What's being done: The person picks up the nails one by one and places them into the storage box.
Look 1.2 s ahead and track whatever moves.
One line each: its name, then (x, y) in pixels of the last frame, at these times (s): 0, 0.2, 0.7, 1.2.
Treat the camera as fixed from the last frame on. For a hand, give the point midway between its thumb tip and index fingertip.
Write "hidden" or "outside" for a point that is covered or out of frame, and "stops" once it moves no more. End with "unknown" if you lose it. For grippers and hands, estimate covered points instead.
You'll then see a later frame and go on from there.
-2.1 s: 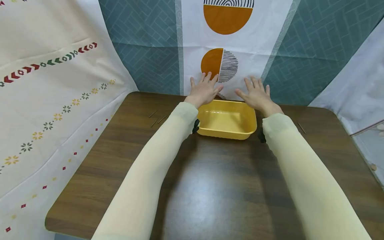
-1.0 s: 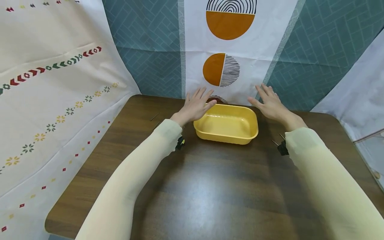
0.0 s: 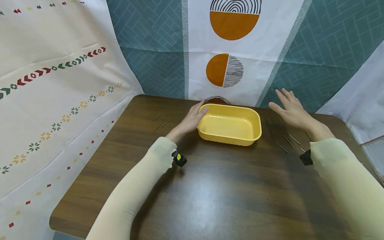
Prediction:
left hand: (204, 104) (204, 106) (202, 107) (200, 111)
right hand: (273, 96) (277, 97) (285, 101) (295, 105)

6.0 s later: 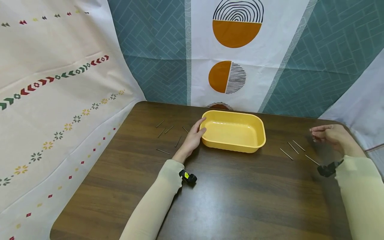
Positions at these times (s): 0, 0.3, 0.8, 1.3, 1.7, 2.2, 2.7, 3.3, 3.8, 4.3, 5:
thin metal nail: (312, 135) (303, 128) (290, 123) (278, 120) (268, 119) (256, 118) (249, 120) (238, 124) (230, 127) (223, 130) (223, 131)
right hand: (309, 131) (301, 125) (286, 119) (274, 116) (264, 116) (252, 115) (245, 116) (235, 120) (227, 124) (221, 127) (220, 127)

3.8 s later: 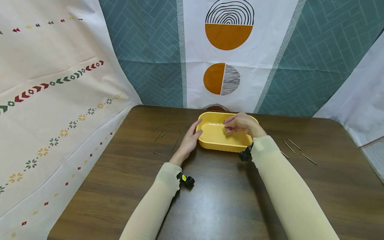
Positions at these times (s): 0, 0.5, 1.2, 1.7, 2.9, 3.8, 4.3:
thin metal nail: (226, 128) (219, 131) stops
right hand: (223, 125) (217, 128) (216, 128) (216, 129) (218, 125) (234, 114) (243, 113)

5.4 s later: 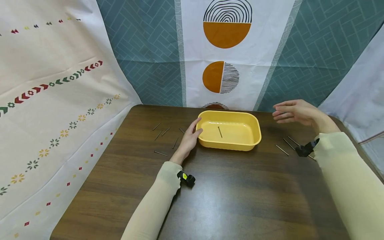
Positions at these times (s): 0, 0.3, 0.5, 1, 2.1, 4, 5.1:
thin metal nail: (294, 141) (294, 141) (294, 141) (294, 141) (294, 141) (294, 140) (292, 131)
right hand: (274, 107) (281, 109) (290, 112) (301, 117) (296, 129) (293, 137) (290, 128)

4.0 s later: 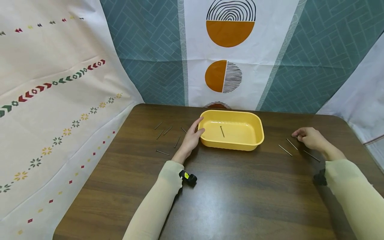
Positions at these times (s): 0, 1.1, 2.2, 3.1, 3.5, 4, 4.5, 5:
thin metal nail: (297, 140) (296, 131) (275, 119) (259, 116) (251, 118) (241, 121) (233, 123) (230, 126)
right hand: (296, 137) (293, 128) (273, 116) (254, 113) (247, 115) (239, 119) (231, 119) (228, 120)

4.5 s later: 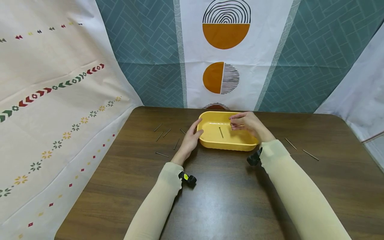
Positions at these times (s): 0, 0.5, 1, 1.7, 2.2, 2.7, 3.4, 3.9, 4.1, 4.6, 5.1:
thin metal nail: (232, 124) (228, 126) (226, 130) (226, 132) stops
right hand: (229, 120) (226, 120) (224, 124) (223, 128) (223, 128) (223, 128) (223, 128) (224, 123) (229, 117) (250, 110) (276, 111)

